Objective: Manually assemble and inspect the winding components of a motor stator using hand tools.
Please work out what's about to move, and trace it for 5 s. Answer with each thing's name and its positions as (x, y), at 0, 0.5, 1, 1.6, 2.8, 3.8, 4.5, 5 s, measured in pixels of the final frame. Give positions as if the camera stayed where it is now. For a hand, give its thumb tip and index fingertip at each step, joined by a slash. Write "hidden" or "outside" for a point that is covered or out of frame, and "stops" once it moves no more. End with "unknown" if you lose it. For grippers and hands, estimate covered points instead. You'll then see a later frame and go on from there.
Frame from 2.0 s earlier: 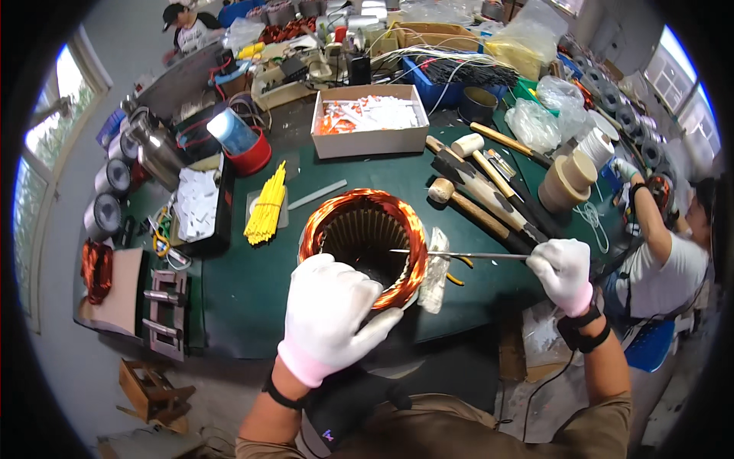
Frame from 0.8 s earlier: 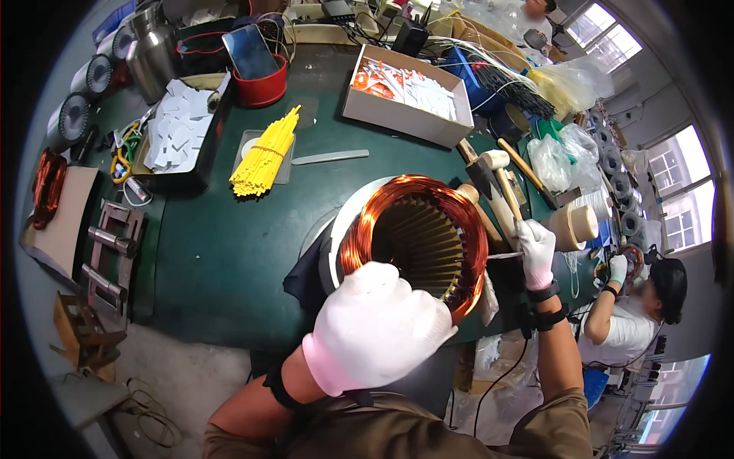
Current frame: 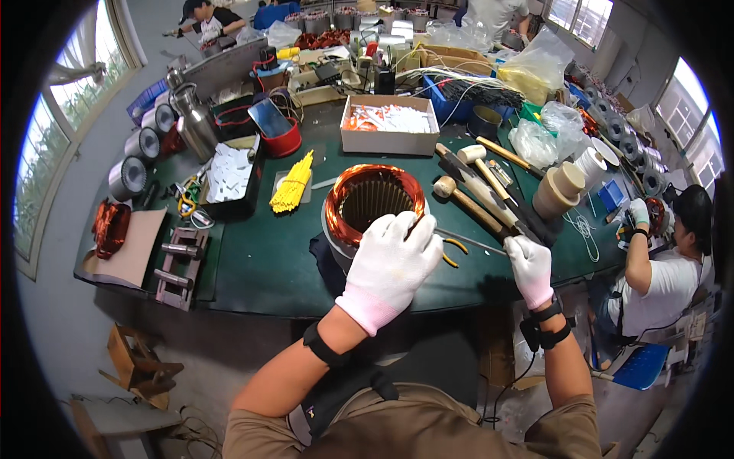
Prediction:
motor stator with copper windings: (373, 212) (373, 212) (373, 212) (373, 212) (373, 212) (373, 212) (373, 212) (369, 227)
long thin metal rod tool: (479, 244) (487, 243) (472, 222) stops
folded stained white cloth: (364, 257) (313, 273) (275, 251) (255, 246) stops
bunch of white insulation papers: hidden hidden hidden hidden (231, 172) (254, 232) (245, 233) (245, 233)
single white insulation paper: hidden hidden hidden hidden hidden hidden (228, 223) (293, 269)
left hand: (422, 257)/(436, 238) (295, 288)/(291, 272) (275, 269)/(271, 256) (245, 169)/(234, 156) (228, 187)/(230, 184) (242, 235)/(238, 230) (225, 219)/(233, 220) (285, 267)/(287, 266)
right hand: (507, 240)/(509, 250) (517, 272)/(519, 268) (485, 249)/(484, 239) (482, 249)/(481, 242) (486, 250)/(485, 244) (486, 247)/(486, 242) (486, 245)/(487, 240) (395, 181)/(392, 165)

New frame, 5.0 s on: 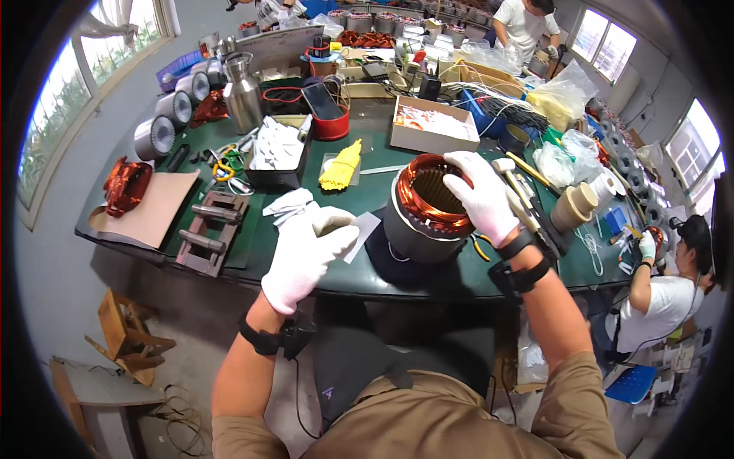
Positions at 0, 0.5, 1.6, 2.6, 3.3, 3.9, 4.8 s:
motor stator with copper windings: (430, 209) (444, 206) (414, 211) (402, 212) (398, 211) (402, 211) (407, 213)
single white insulation paper: (360, 235) (402, 221) hidden hidden hidden hidden hidden
left hand: (354, 232)/(353, 232) (405, 213)/(389, 226) (378, 166)/(378, 172) (391, 149)/(377, 167) (370, 152)/(369, 161) (372, 154)/(367, 168) (381, 150)/(372, 172)
right hand: (454, 173)/(452, 159) (458, 153)/(459, 143) (433, 162)/(426, 164) (420, 164)/(415, 165) (416, 161)/(410, 164) (419, 160)/(410, 161) (423, 161)/(418, 166)

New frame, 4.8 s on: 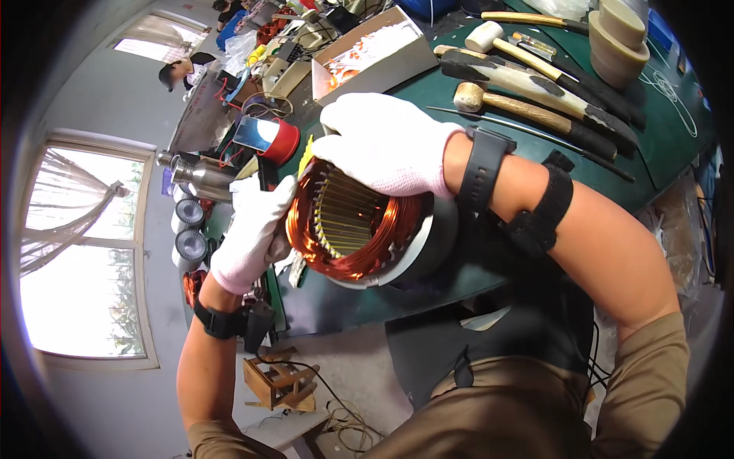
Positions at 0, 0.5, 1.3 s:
motor stator with copper windings: (365, 220) (375, 205) (373, 215)
left hand: (286, 178)/(293, 208) (257, 219)/(270, 231) (297, 191)/(300, 172)
right hand: (324, 157)/(340, 152) (336, 154)/(349, 134) (344, 150)/(309, 155)

